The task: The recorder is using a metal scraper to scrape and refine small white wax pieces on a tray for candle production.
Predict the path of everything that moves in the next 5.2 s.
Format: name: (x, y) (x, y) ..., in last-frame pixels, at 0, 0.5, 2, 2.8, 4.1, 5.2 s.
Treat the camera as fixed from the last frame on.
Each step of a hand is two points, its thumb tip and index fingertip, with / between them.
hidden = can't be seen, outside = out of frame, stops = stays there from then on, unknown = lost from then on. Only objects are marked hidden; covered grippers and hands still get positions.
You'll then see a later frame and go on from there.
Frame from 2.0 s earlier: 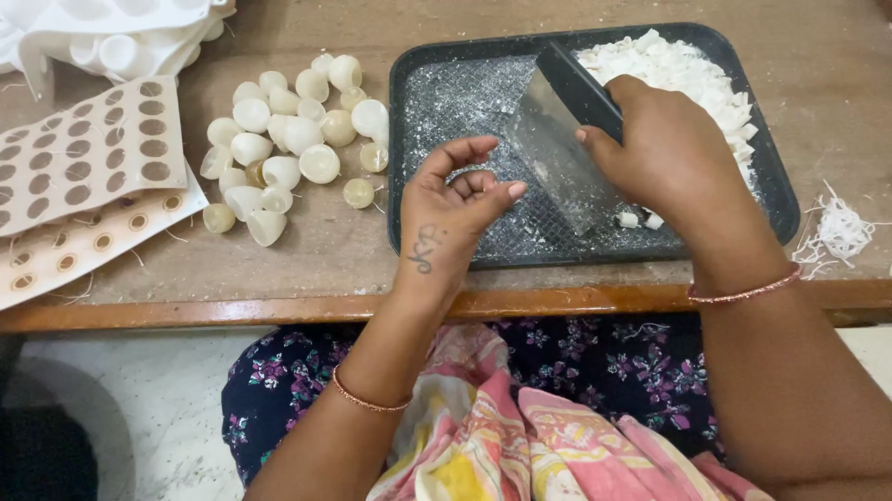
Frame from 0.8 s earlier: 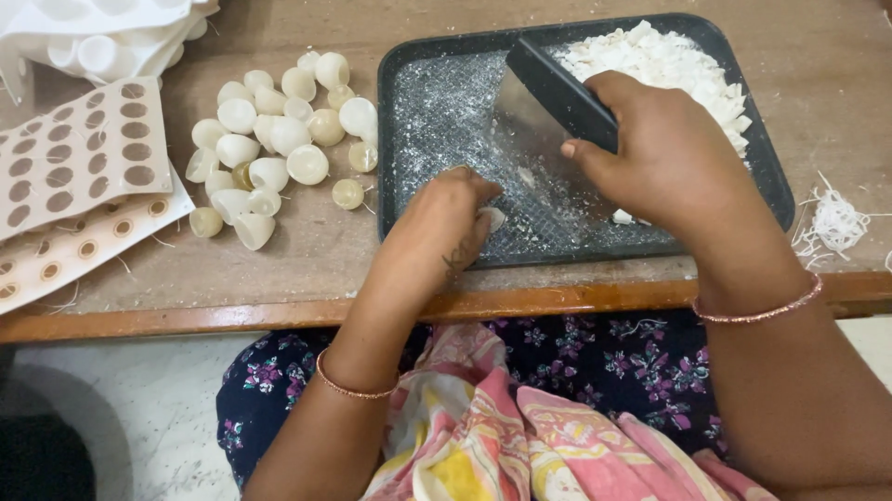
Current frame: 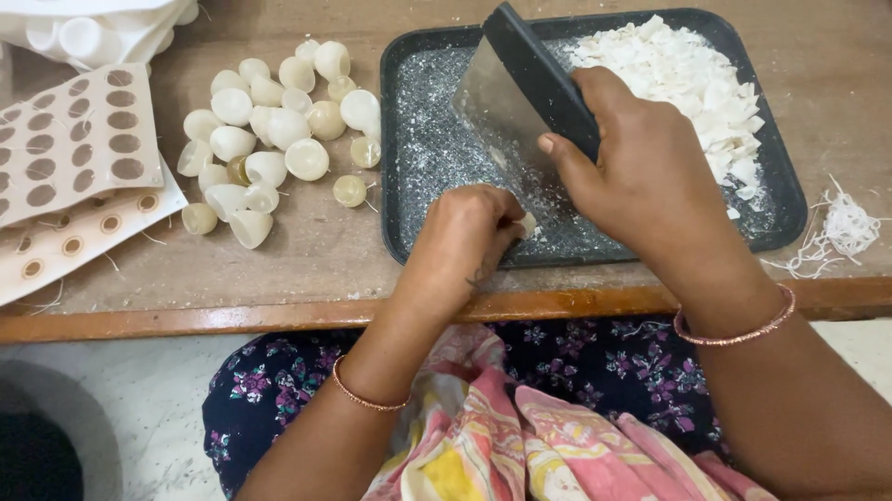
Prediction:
metal scraper with black handle: (521, 109) (495, 113) (585, 102) (487, 113) (513, 109) (568, 115)
left hand: (520, 226)/(516, 212) (519, 228)/(516, 217) (540, 227)/(526, 207) (535, 223)/(523, 211) (535, 226)/(524, 217) (531, 220)/(525, 205)
right hand: (545, 141)/(571, 87) (522, 153)/(550, 111) (604, 107)/(640, 76) (515, 144)/(540, 106) (542, 143)/(573, 104) (587, 131)/(614, 89)

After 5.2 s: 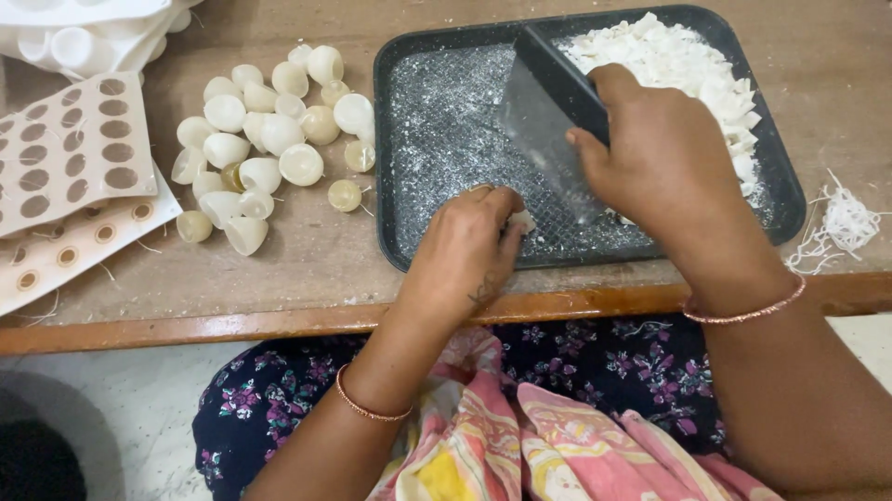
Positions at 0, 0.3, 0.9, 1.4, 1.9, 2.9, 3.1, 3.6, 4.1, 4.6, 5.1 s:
metal scraper with black handle: (557, 120) (529, 112) (503, 116) (463, 123) (558, 125) (464, 130) (464, 129) (572, 117) (493, 127) (468, 130) (558, 102)
right hand: (576, 135)/(602, 93) (556, 148)/(584, 94) (532, 150)/(564, 118) (493, 162)/(514, 138) (586, 162)/(608, 109) (513, 181)/(517, 126) (507, 176)/(514, 129) (603, 142)/(625, 84) (530, 180)/(542, 111) (515, 180)/(520, 127) (584, 145)/(608, 80)

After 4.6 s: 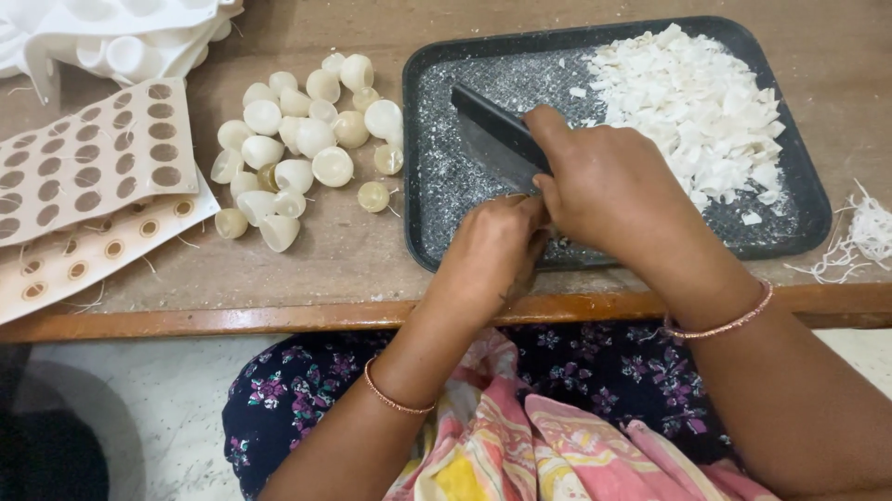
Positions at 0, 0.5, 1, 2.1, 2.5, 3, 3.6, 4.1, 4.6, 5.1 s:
metal scraper with black handle: (496, 134) (583, 108) (545, 117) (499, 126) (567, 132) (598, 130) (555, 176) (518, 147) (489, 151) (605, 109)
left hand: (544, 234)/(540, 221) (551, 235)/(543, 210) (545, 231)/(541, 220) (550, 226)/(534, 226) (551, 229)/(553, 220) (547, 231)/(535, 223) (536, 231)/(532, 219) (530, 230)/(532, 225) (520, 233)/(529, 230) (538, 231)/(537, 227)
right hand: (540, 182)/(547, 131) (608, 149)/(633, 87) (574, 168)/(598, 99) (539, 172)/(551, 130) (588, 157)/(610, 110) (634, 158)/(657, 101) (605, 223)/(608, 171) (557, 199)/(564, 136) (544, 195)/(540, 151) (627, 147)/(658, 94)

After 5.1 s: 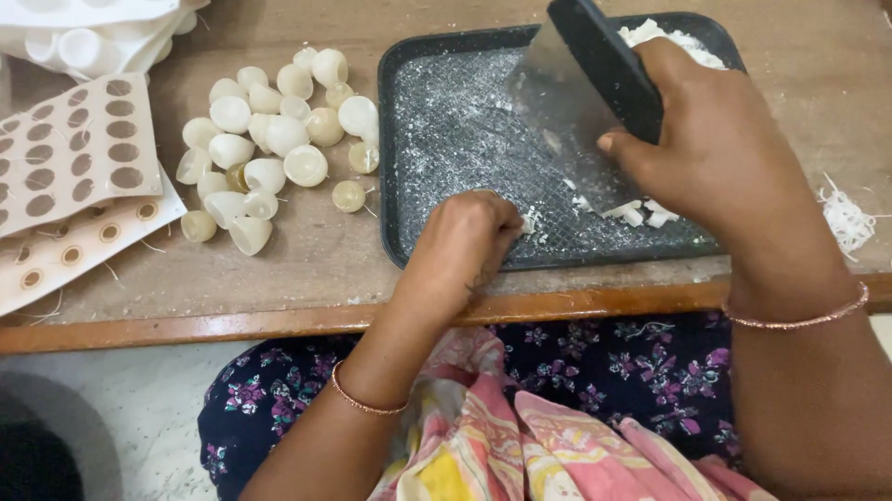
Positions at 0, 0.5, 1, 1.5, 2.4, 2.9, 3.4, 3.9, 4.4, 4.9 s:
metal scraper with black handle: (583, 103) (513, 125) (461, 133) (553, 139) (528, 117) (489, 125) (560, 129) (589, 110) (567, 101) (505, 165)
small white wax candle piece: (527, 223) (524, 218) (527, 219) (530, 221) hidden hidden (522, 219) (511, 217) (527, 202) (478, 167)
left hand: (518, 229)/(517, 224) (514, 230)/(510, 228) (510, 226)/(508, 221) (518, 230)/(516, 229) (514, 235)/(517, 229) (498, 234)/(509, 229) (514, 227)/(513, 227) (520, 225)/(517, 203) (526, 208)/(529, 215) (475, 167)/(478, 166)
right hand: (605, 141)/(636, 87) (540, 175)/(553, 119) (521, 182)/(507, 138) (574, 162)/(599, 103) (548, 174)/(566, 119) (527, 170)/(538, 122) (570, 151)/(586, 99) (600, 143)/(618, 90) (591, 136)/(613, 69) (533, 171)/(545, 128)

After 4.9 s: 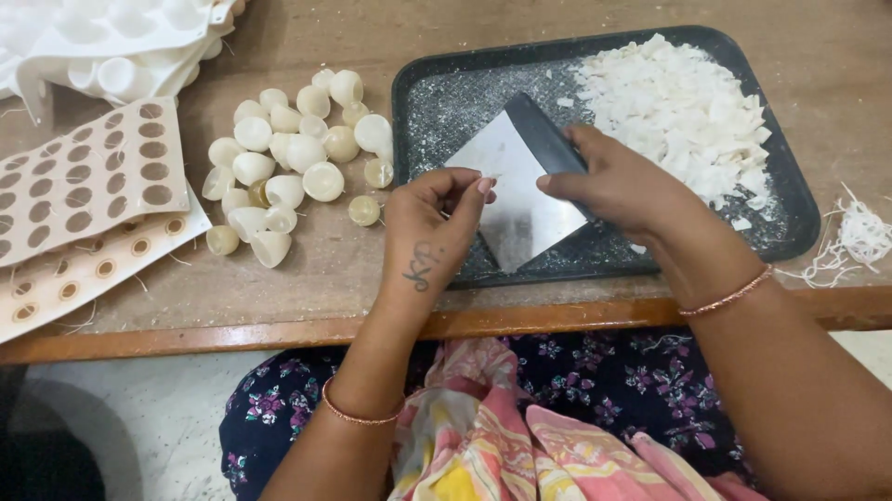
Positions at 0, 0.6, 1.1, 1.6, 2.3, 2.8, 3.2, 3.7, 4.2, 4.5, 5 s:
metal scraper with black handle: (516, 181) (488, 199) (488, 199) (488, 199) (488, 199) (488, 199) (488, 199) (488, 199) (488, 199) (488, 199) (522, 155)
small white wax candle piece: (489, 182) (521, 199) hidden hidden hidden hidden hidden hidden hidden hidden hidden
short white wick string: hidden hidden (549, 181) (507, 193) (551, 163) (518, 189) (507, 195) (510, 189) (514, 180) (458, 160) (416, 165)
left hand: (486, 183)/(489, 181) (517, 209)/(509, 205) (488, 199)/(475, 189) (505, 195)/(503, 193) (476, 220)/(468, 205) (498, 200)/(496, 198) (497, 197)/(494, 198) (492, 198)/(489, 198) (482, 193)/(481, 198) (438, 175)/(439, 172) (399, 179)/(399, 167)
right hand: (542, 185)/(554, 144) (536, 191)/(532, 178) (574, 165)/(577, 156) (512, 184)/(521, 180) (598, 148)/(606, 146) (535, 173)/(532, 172) (519, 196)/(521, 183) (529, 183)/(528, 170) (544, 167)/(543, 159) (576, 132)/(596, 144) (591, 150)/(597, 117)

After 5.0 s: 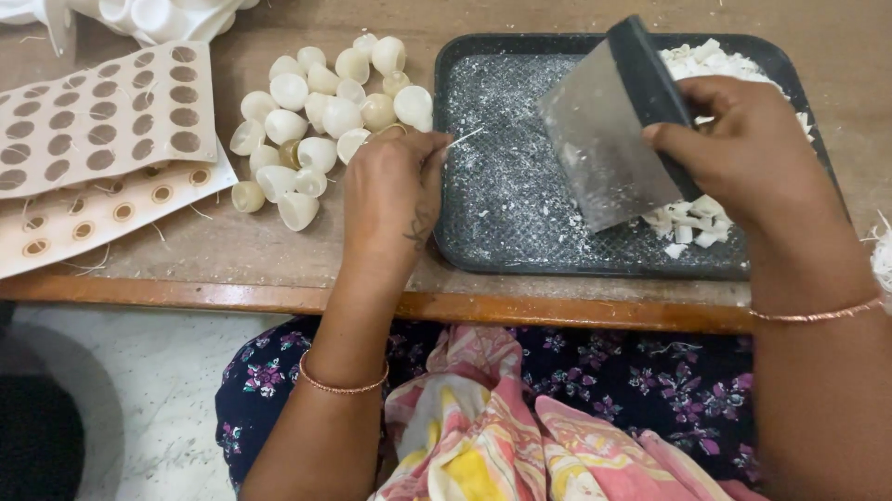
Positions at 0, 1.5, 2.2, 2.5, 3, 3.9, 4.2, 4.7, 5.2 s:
metal scraper with black handle: (616, 131) (526, 192) (582, 168) (550, 194) (546, 205) (698, 117) (723, 115) (717, 128) (744, 126)
short white wick string: (464, 138) hidden (505, 192) hidden hidden (545, 174) (532, 210) (539, 194) (547, 178)
left hand: (445, 150)/(446, 139) (474, 212)/(481, 208) (479, 196)/(476, 205) (483, 210)/(488, 218) (480, 217)/(487, 212) (516, 177)/(514, 174) (504, 185)/(526, 181) (540, 206)/(543, 208) (541, 176)/(550, 157)
right hand: (647, 143)/(654, 110) (564, 217)/(562, 190) (609, 195)/(619, 164) (590, 216)/(591, 190) (590, 231)/(584, 193) (681, 147)/(697, 133) (672, 155)/(694, 152) (672, 160)/(694, 138) (673, 168)/(689, 147)

